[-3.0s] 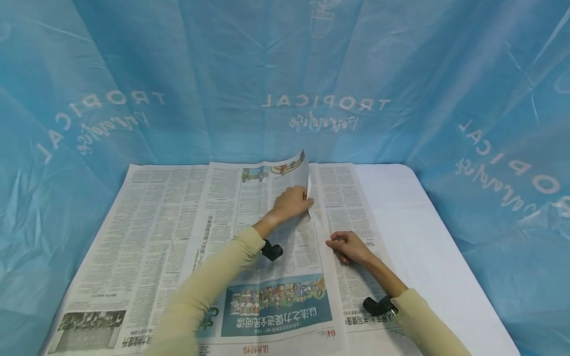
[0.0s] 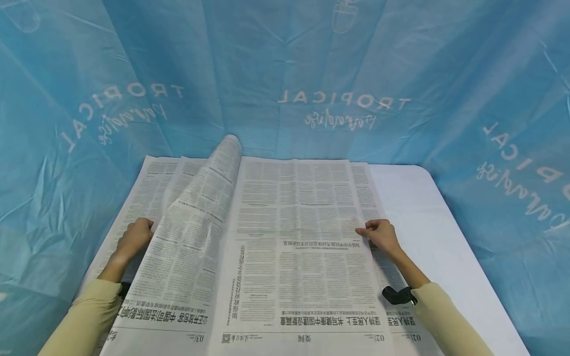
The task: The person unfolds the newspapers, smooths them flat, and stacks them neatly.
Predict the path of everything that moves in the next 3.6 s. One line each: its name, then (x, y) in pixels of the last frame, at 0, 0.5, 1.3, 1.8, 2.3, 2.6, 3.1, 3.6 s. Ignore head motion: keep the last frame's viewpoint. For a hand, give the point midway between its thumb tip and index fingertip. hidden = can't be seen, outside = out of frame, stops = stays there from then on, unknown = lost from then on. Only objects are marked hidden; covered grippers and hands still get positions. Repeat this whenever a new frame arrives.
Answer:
right hand: (362, 230) (366, 231) (372, 228) (376, 228) (383, 228) stops

